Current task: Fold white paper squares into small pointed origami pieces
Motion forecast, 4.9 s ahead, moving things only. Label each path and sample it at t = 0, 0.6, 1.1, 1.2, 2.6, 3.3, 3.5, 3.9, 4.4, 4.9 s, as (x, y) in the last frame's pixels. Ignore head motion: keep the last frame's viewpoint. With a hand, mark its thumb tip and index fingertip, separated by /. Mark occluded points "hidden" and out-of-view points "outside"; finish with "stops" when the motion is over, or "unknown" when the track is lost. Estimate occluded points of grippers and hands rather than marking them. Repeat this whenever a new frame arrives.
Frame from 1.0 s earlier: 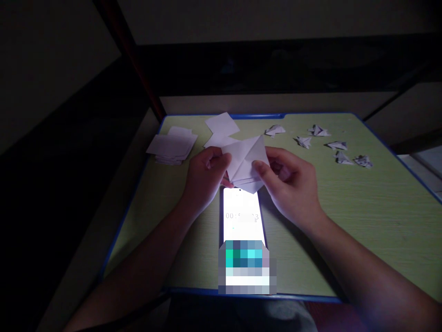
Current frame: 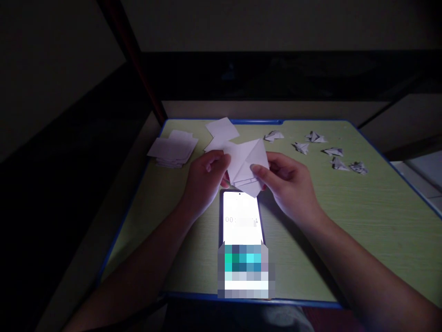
partly folded white origami paper: (247, 166) (237, 165) (243, 170) (245, 170) (256, 180) (255, 184) stops
left hand: (232, 157)/(231, 165) (230, 160)/(228, 160) (234, 163)/(233, 163) (236, 167)/(237, 163) (252, 180)/(251, 181) (254, 177)/(254, 185) (251, 177)/(252, 185) (251, 178)/(252, 184) (256, 180)/(254, 186) (255, 181)/(250, 185)
right hand: (252, 168)/(251, 160) (253, 170)/(252, 165) (255, 163)/(255, 172) (258, 161)/(259, 170) (261, 165)/(261, 167) (260, 166)/(260, 171) (261, 166)/(257, 170) (257, 167)/(255, 172) (261, 163)/(257, 169) (254, 172)/(252, 170)

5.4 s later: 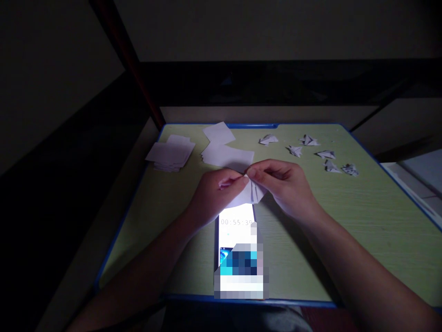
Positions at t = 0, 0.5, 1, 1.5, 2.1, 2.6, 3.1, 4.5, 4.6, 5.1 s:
right hand: (247, 174)/(246, 175) (246, 173)/(245, 175) (249, 173)/(247, 176) (254, 169)/(252, 170) (246, 173)/(245, 177) (246, 172)/(244, 177) (246, 171)/(245, 178) (246, 176)/(247, 178) (243, 177)/(246, 178) (250, 175)/(253, 179)

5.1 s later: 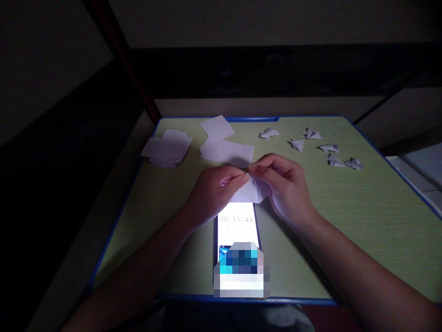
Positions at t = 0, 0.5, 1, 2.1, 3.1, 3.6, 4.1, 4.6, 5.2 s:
partly folded white origami paper: (251, 189) (253, 186) (255, 183) (300, 150) (251, 177) (245, 162) (239, 169) (232, 183) (238, 173)
left hand: (247, 177)/(244, 191) (248, 179)/(235, 195) (248, 180)/(241, 193) (239, 172)/(238, 182) (243, 176)/(243, 181) (236, 168)/(234, 170) (232, 165)/(229, 168) (226, 163)/(223, 170) (227, 162)/(226, 173)
right hand: (250, 170)/(253, 174) (252, 166)/(258, 173) (257, 162)/(262, 167) (310, 130)/(320, 138) (254, 156)/(257, 163) (248, 161)/(252, 172) (247, 160)/(251, 176) (236, 172)/(251, 186) (238, 172)/(240, 178)

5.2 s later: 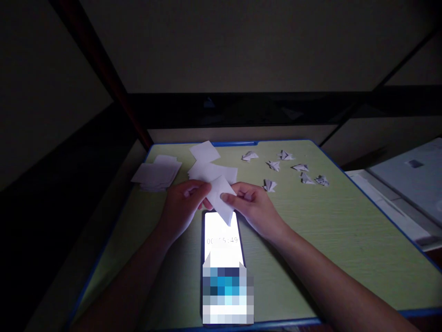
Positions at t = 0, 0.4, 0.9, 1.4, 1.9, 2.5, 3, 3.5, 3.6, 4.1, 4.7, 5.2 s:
partly folded white origami paper: (221, 197) (227, 194) (230, 193) (227, 187) (223, 190) (225, 187) (223, 186) (224, 192) (228, 195) stops
left hand: (211, 187)/(210, 197) (214, 190)/(215, 199) (219, 193)/(216, 205) (218, 193)/(213, 201) (216, 191)/(214, 196) (220, 198)/(219, 202) (218, 193)/(216, 200) (219, 194)/(215, 195) (221, 197)/(218, 198) (221, 196)/(218, 199) (224, 197)/(221, 196) (224, 196)/(222, 202)
right hand: (220, 197)/(223, 201) (228, 191)/(230, 193) (230, 188)/(236, 192) (227, 188)/(232, 198) (224, 195)/(231, 206) (232, 182)/(235, 191) (232, 183)/(237, 189) (225, 191)/(229, 197) (226, 192)/(228, 197) (226, 193)/(230, 199) (228, 188)/(228, 193) (232, 182)/(226, 191)

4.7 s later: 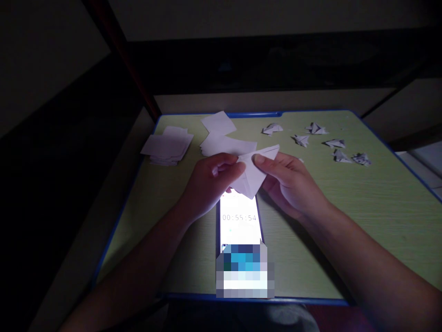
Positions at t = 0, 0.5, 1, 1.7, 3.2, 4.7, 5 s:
partly folded white origami paper: (253, 171) (252, 171) (258, 169) (262, 169) (253, 158) (242, 156) (246, 164)
left hand: (245, 169)/(240, 169) (245, 169)/(242, 176) (248, 171)/(243, 179) (248, 176)/(245, 184) (245, 165)/(241, 172) (237, 163)/(237, 164) (240, 170)/(243, 165)
right hand: (252, 158)/(250, 164) (258, 151)/(248, 163) (250, 162)/(255, 174) (249, 164)/(253, 164) (250, 160)/(262, 165) (257, 157)/(257, 159) (258, 158)/(257, 155)

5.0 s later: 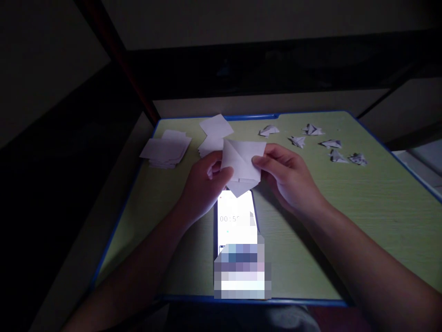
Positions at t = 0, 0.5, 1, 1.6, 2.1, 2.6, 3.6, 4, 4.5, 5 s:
partly folded white origami paper: (242, 166) (243, 177) (246, 178) (246, 177) (249, 179) (252, 180) (248, 170) (247, 165) (240, 161) (240, 161)
left hand: (236, 172)/(240, 168) (229, 153)/(237, 176) (242, 175)/(238, 174) (242, 173)/(240, 174) (243, 178)/(241, 179) (244, 179)/(242, 184) (249, 188)/(247, 159) (239, 168)/(241, 155) (226, 158)/(226, 169) (229, 161)/(229, 165)
right hand: (253, 160)/(253, 157) (252, 168)/(255, 163) (257, 155)/(252, 158) (243, 169)/(248, 171) (245, 169)/(248, 172) (252, 159)/(259, 168) (255, 156)/(262, 161) (263, 148)/(255, 168) (247, 166)/(253, 174) (253, 158)/(254, 161)

